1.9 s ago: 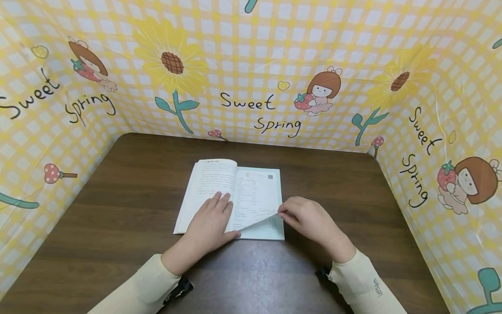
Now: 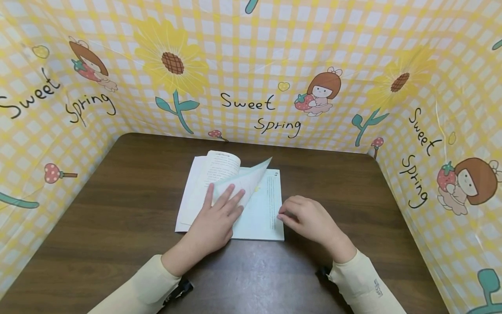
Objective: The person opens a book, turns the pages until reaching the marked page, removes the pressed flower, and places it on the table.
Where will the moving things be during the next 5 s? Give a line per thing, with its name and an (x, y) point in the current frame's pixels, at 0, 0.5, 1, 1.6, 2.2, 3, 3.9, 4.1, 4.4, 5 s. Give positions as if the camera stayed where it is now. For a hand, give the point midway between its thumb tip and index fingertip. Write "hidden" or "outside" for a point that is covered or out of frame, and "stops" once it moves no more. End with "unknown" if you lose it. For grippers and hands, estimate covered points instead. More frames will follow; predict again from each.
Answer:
left hand: (229, 215) (228, 220) (227, 219) (225, 218) (226, 220) (224, 219) (229, 220) (230, 221) (230, 225) (232, 211)
right hand: (270, 215) (270, 217) (269, 219) (267, 220) (262, 225) (263, 231) (268, 229) (270, 228) (268, 220) (273, 206)

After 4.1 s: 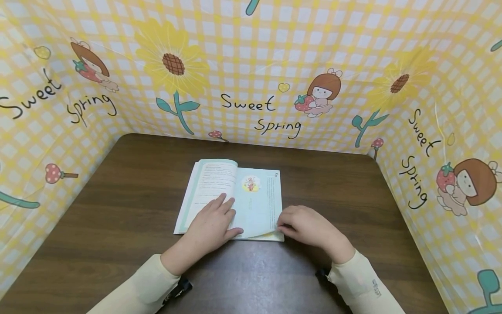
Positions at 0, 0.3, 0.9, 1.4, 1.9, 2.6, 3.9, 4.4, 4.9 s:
left hand: (230, 222) (231, 225) (232, 211) (229, 211) (225, 211) stops
right hand: (270, 228) (268, 220) (273, 207) (273, 208) (273, 210) (271, 214) (266, 220) (263, 228) (263, 232)

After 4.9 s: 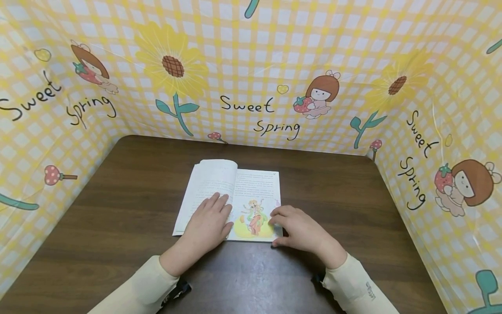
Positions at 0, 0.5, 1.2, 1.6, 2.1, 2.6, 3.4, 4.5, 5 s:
right hand: (262, 233) (262, 232) (266, 229) (265, 222) (268, 213) (271, 211) (271, 212) (270, 210) (263, 210)

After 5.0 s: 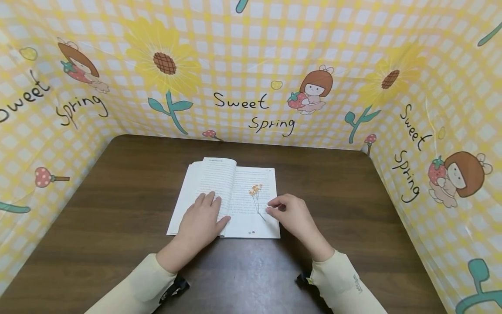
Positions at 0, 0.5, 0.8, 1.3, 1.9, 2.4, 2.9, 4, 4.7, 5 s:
pressed orange flower sprig: (256, 198) (256, 198) (256, 198) (256, 198) (254, 198) (255, 197) (259, 190) (291, 178) (299, 185) (299, 187)
right hand: (259, 207) (257, 214) (256, 216) (256, 217) (259, 217) (261, 215) (264, 208) (291, 196) (300, 203) (301, 203)

